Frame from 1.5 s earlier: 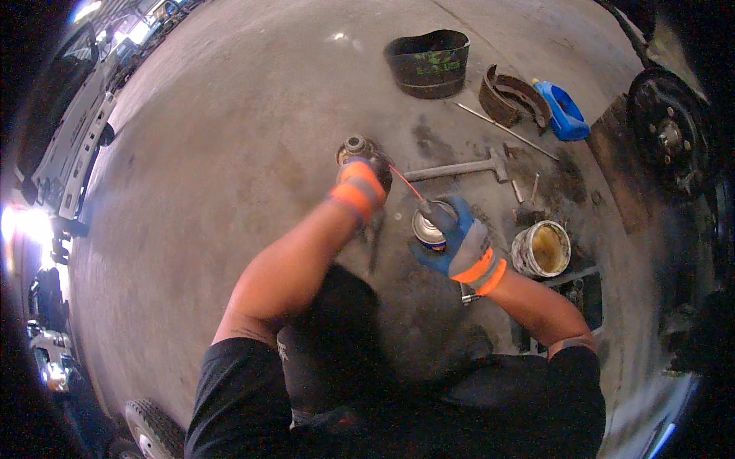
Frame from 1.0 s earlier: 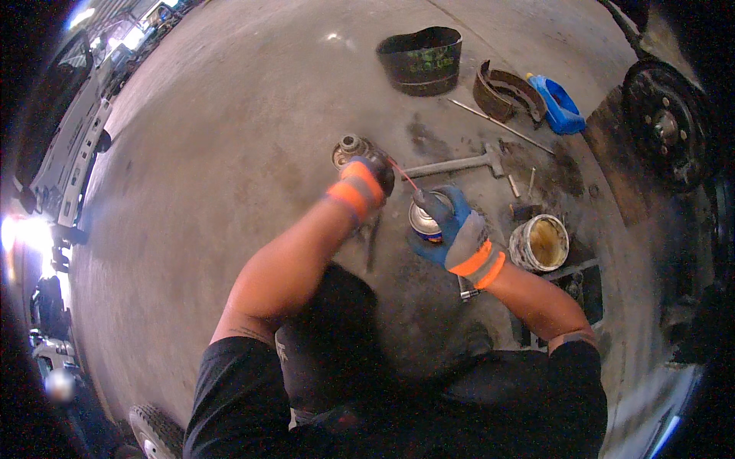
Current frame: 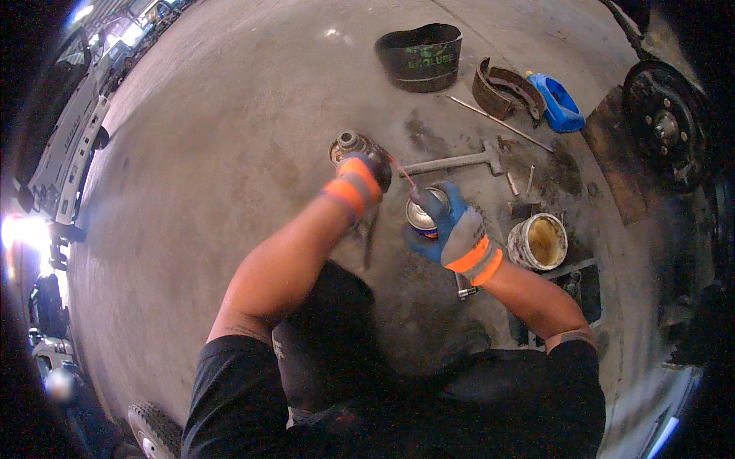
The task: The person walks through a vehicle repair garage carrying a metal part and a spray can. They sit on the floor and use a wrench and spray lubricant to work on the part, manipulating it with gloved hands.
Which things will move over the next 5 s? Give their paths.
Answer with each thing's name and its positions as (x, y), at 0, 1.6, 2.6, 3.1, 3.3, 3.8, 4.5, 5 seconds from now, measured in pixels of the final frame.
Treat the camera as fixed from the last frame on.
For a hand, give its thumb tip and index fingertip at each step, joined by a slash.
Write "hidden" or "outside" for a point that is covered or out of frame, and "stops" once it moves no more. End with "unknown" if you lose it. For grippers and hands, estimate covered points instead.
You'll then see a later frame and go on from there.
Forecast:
blue and yellow spray can: (425, 217) (423, 219) (478, 210) stops
dark cylindrical metal part: (378, 169) (376, 171) (387, 159) (408, 189) (425, 193) (436, 166) stops
left hand: (373, 180)/(374, 175) (370, 180)/(372, 174) (394, 153)/(393, 158) (417, 166)/(418, 161) (432, 178)/(440, 176) (428, 164)/(444, 159) (446, 172)/(454, 166) (447, 178)/(455, 164)
right hand: (410, 230)/(413, 191) (409, 231)/(413, 190) (469, 208)/(494, 177) (432, 211)/(443, 155) (419, 214)/(428, 158) (434, 177)/(441, 154) (451, 167)/(451, 158) (460, 167)/(450, 157)

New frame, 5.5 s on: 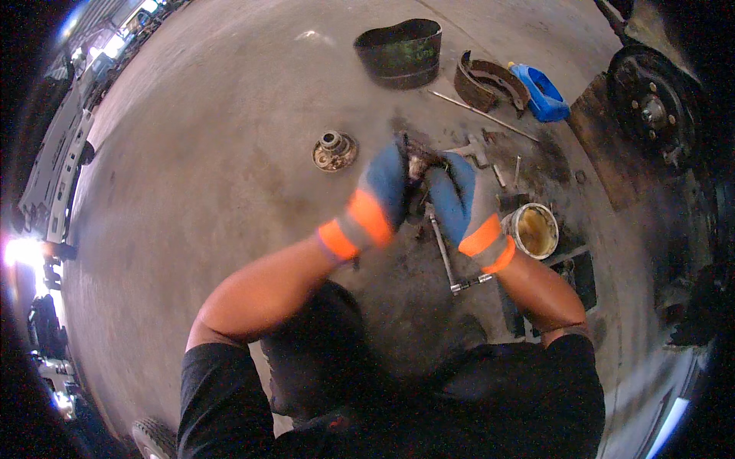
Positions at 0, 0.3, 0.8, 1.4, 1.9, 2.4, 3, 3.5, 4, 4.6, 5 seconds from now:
dark cylindrical metal part: (419, 166) (417, 165) (366, 192) (361, 180) (340, 193) (336, 236) (325, 226) (320, 219) (317, 223) (317, 229) (318, 230)
long silver socket wrench: (444, 254) (444, 254) (444, 254) (446, 254) (403, 248) (295, 237) (259, 218) (265, 221) (251, 213) (247, 205) (276, 225)
left hand: (425, 168)/(429, 156) (418, 152)/(422, 161) (386, 175)/(394, 171) (352, 157)/(348, 166) (339, 178)/(329, 180) (327, 225)/(322, 228) (317, 216)/(312, 220) (311, 212)/(306, 216) (308, 215)/(304, 219) stops
right hand: (440, 180)/(432, 166) (432, 168)/(425, 162) (442, 262)/(453, 256) (454, 284)/(459, 280) (434, 276)/(438, 276) (370, 287)/(377, 276) (355, 271)/(361, 270) (357, 272)/(363, 272) (356, 262)/(363, 259) (342, 270)/(351, 263) (354, 282)/(364, 279)

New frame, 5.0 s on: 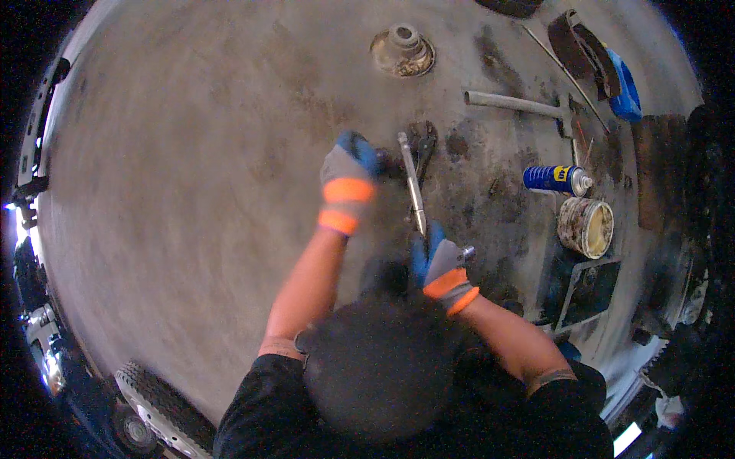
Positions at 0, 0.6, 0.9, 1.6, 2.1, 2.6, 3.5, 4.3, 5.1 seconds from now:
dark cylindrical metal part: (378, 160) (423, 187) (438, 184) (362, 164) (354, 156) (355, 159) (357, 163) (354, 154) (347, 159)
long silver socket wrench: (416, 200) (481, 167) (511, 172) (411, 198) (432, 188) (424, 190) (417, 213) (428, 210) (408, 194)
left hand: (362, 141)/(361, 143) (407, 157)/(419, 155) (420, 163)/(432, 157) (351, 133)/(351, 146) (339, 131)/(337, 142) (336, 133)/(342, 146) (332, 132)/(338, 145) (336, 125)/(346, 127) (335, 142)/(333, 130)
right hand: (417, 241)/(426, 235) (425, 205)/(453, 174) (427, 200)/(463, 173) (421, 245)/(421, 237) (430, 235)/(431, 228) (425, 244)/(425, 232) (416, 244)/(421, 245) (431, 223)/(417, 226) (413, 253)/(415, 235)

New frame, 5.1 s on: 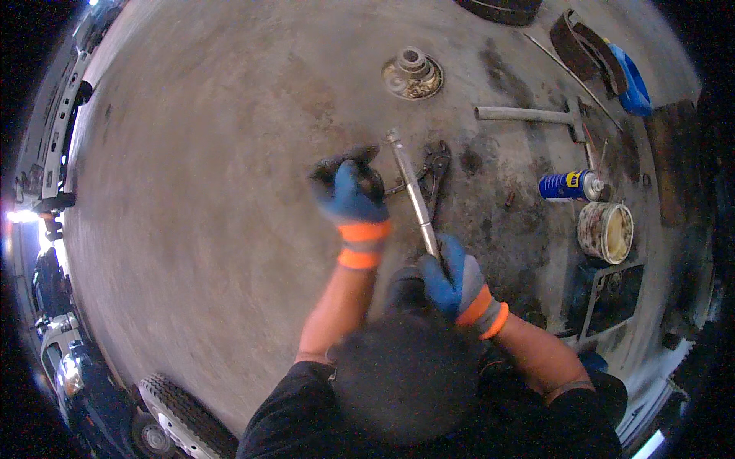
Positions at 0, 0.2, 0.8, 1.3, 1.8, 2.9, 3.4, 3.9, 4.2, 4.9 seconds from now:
dark cylindrical metal part: (362, 180) (360, 180) (364, 175) (366, 174) (369, 174) (382, 173) (402, 188) (404, 188) (410, 189) (399, 194)
long silver socket wrench: (420, 210) (408, 220) (426, 225) (429, 227) (424, 227) (464, 225) stops
left hand: (350, 164)/(348, 154) (346, 165)/(352, 159) (352, 160)/(343, 158) (351, 160)/(343, 158) (354, 162)/(345, 161) (366, 157)/(381, 145) (405, 177)/(409, 169) (387, 163)/(378, 159) (392, 165)/(378, 157) (376, 170)/(367, 162)
right hand: (427, 265)/(429, 249) (418, 270)/(425, 263) (429, 270)/(433, 259) (430, 268)/(438, 253) (431, 275)/(437, 256) (462, 269)/(471, 249) stops

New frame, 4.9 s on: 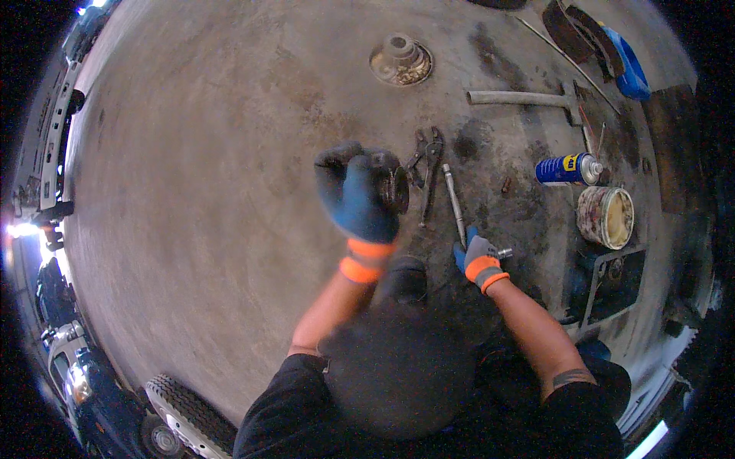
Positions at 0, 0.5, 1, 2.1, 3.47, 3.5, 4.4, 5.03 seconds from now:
dark cylindrical metal part: (386, 182) (389, 174) (390, 170) (396, 176) (407, 174) (403, 172) (359, 165) (371, 161)
long silver socket wrench: (457, 213) (457, 213) (456, 212) (456, 213) (457, 214) (457, 213) (448, 192) (434, 216)
left hand: (361, 159)/(352, 151) (373, 154)/(375, 160) (387, 151)/(399, 162) (398, 154)/(420, 163) (404, 161)/(402, 150) (396, 156)/(397, 149) (355, 152)/(358, 148) (367, 149)/(367, 142)
right hand: (456, 254)/(469, 240) (456, 255)/(468, 243) (455, 247)/(469, 236) (455, 253)/(468, 240) (455, 244)/(469, 239) (456, 244)/(469, 239) (444, 232)/(444, 230) (429, 253)/(436, 240)

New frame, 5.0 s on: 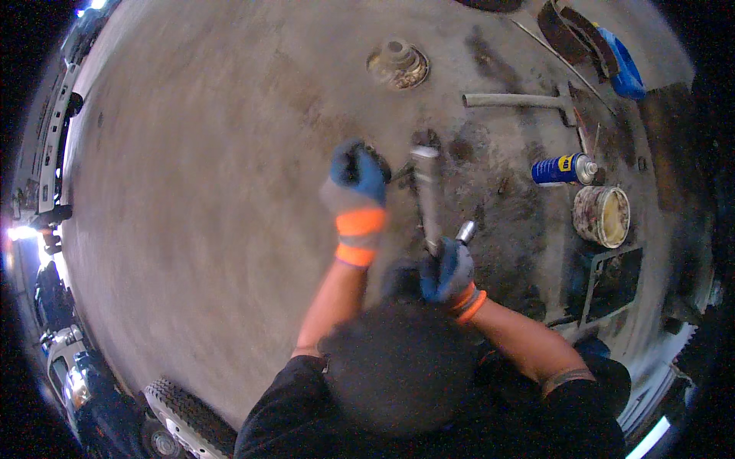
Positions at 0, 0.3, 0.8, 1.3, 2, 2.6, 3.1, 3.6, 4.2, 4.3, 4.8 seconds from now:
dark cylindrical metal part: (369, 164) (368, 170) (378, 178) (400, 187) (403, 190) (407, 193) (386, 192) (366, 198) outside hidden hidden
long silver socket wrench: (431, 218) (436, 205) (464, 207) (469, 213) (470, 212) (472, 212) (484, 210) (458, 206) (458, 206) (458, 206) hidden
left hand: (365, 153)/(365, 145) (361, 157)/(364, 150) (368, 159)/(373, 151) (399, 173)/(417, 170) (398, 166)/(427, 181) (403, 166)/(430, 178) (382, 190)/(389, 174) (376, 204)/(371, 181) (125, 412)/(179, 388) unknown
right hand: (427, 254)/(434, 241) (428, 256)/(432, 245) (457, 234)/(467, 233) (456, 239)/(469, 235) (457, 238)/(470, 234) (453, 241)/(466, 238) (459, 226)/(466, 224) (494, 188)/(500, 190) unknown

